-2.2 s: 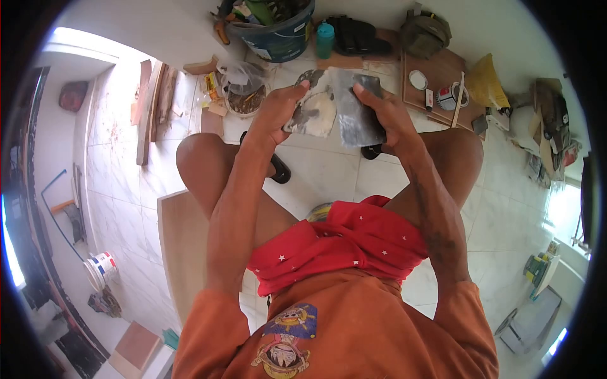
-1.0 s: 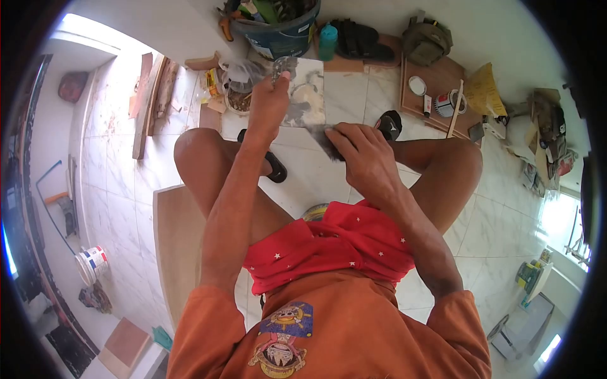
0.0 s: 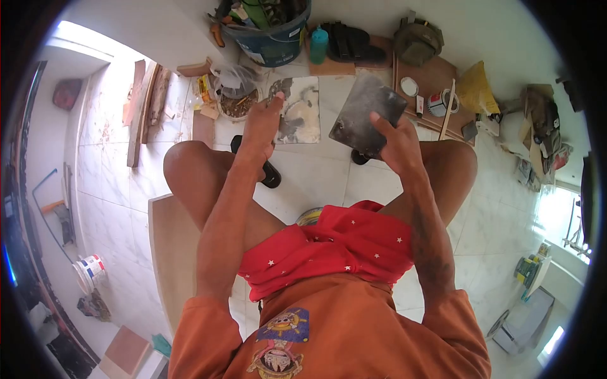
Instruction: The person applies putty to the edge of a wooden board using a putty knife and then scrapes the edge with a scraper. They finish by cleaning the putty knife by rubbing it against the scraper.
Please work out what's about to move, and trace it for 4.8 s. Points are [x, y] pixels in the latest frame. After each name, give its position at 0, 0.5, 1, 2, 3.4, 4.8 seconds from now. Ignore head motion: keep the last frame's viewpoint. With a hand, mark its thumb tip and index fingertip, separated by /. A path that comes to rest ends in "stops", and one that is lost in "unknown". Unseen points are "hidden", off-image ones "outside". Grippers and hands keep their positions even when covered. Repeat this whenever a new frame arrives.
putty-covered metal putty knife: [296, 111] [299, 102] [300, 98] [293, 95] [306, 98] [299, 92]
dark metal scraper: [367, 116] [337, 115] [328, 115] [369, 96] [330, 127] [355, 115]
left hand: [282, 93]/[290, 101] [282, 90]/[294, 96] [281, 84]/[291, 92] [273, 81]/[287, 87] [288, 82]/[303, 83] [277, 81]/[286, 83]
right hand: [374, 112]/[368, 115] [355, 135]/[333, 107] [346, 140]/[318, 101] [368, 122]/[359, 113] [352, 140]/[323, 95] [351, 143]/[349, 116]

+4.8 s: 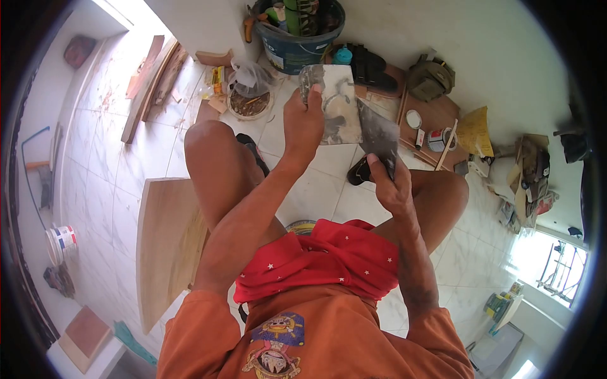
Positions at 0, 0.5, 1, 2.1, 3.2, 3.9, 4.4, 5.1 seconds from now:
putty-covered metal putty knife: [332, 104] [338, 99] [349, 95] [348, 108] [369, 124] [373, 129] [371, 126] [369, 125]
dark metal scraper: [378, 136] [380, 137] [378, 142] [375, 146] [377, 152] [365, 164] [361, 165] [356, 170]
left hand: [316, 88]/[320, 92] [331, 87]/[324, 94] [342, 95]/[332, 92] [340, 95]/[333, 100] [361, 118]/[351, 115] stops
right hand: [370, 161]/[371, 137] [383, 154]/[371, 140] [382, 156]/[368, 143] [374, 149]/[368, 148] [372, 150]/[371, 159] [366, 160]/[367, 167] [360, 166]/[365, 166] [364, 170]/[366, 169]

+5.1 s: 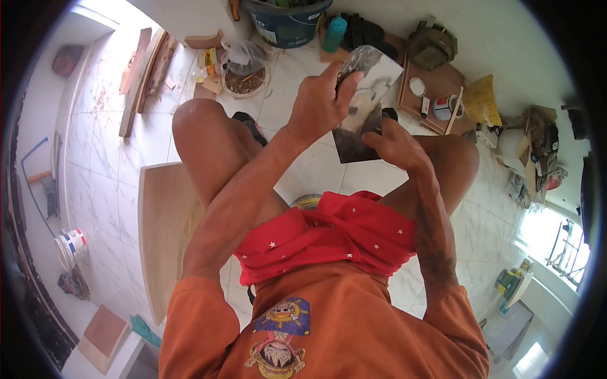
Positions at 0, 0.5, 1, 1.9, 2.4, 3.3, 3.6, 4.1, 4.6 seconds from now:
putty-covered metal putty knife: [368, 87] [370, 87] [373, 90] [371, 92] [353, 85] [315, 66] [331, 75] [316, 64] [314, 63]
dark metal scraper: [358, 137] [358, 140] [361, 134] [358, 135] [371, 114] [399, 113] [395, 85] [387, 74] [383, 91]
left hand: [361, 77]/[348, 80] [363, 81]/[347, 83] [363, 82]/[350, 82] [360, 85]/[347, 87] [345, 68]/[338, 71] [296, 53]/[308, 57] [315, 60]/[322, 67] [295, 47]/[309, 57] [295, 42]/[309, 48]
right hand: [367, 137]/[369, 137] [367, 139]/[372, 136] [371, 130]/[366, 126] [358, 137]/[361, 126] [367, 131]/[364, 122] [412, 101]/[402, 97] [398, 107]/[397, 70] [395, 105]/[377, 58] [398, 109]/[385, 76]

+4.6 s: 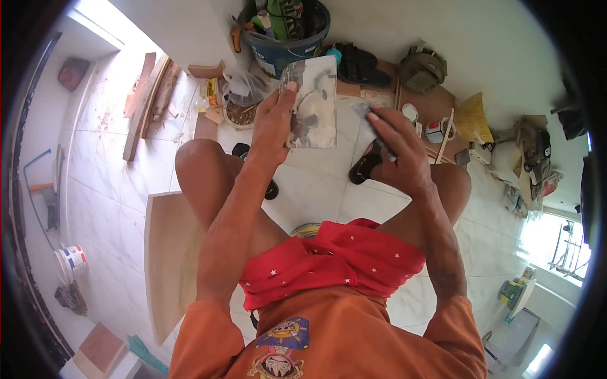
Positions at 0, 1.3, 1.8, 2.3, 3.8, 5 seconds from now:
putty-covered metal putty knife: [311, 102] [340, 123] [338, 110] [340, 105] [324, 103] [342, 114]
left hand: [294, 83]/[307, 88] [330, 102]/[341, 109] [328, 92]/[337, 94] [325, 88]/[333, 91] [305, 86]/[315, 91] [333, 98]/[329, 103]
right hand: [388, 143]/[375, 114] [375, 121]/[365, 128] [376, 118]/[361, 130] [374, 115]/[355, 127] [376, 124]/[370, 140] [369, 126]/[348, 133]

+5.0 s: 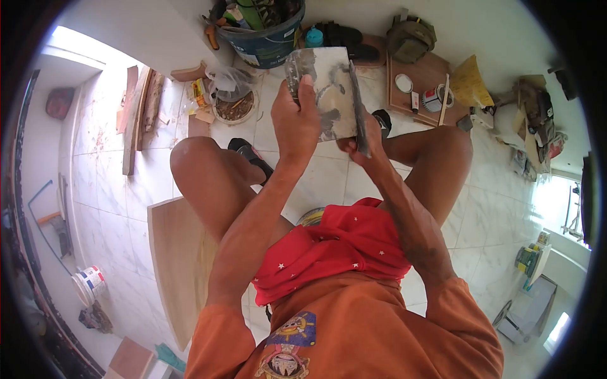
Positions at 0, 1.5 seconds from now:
putty-covered metal putty knife: [323, 93] [328, 109]
dark metal scraper: [359, 109] [361, 123]
left hand: [310, 78]/[309, 84] [312, 91]/[317, 103]
right hand: [357, 101]/[337, 112] [357, 88]/[365, 102]

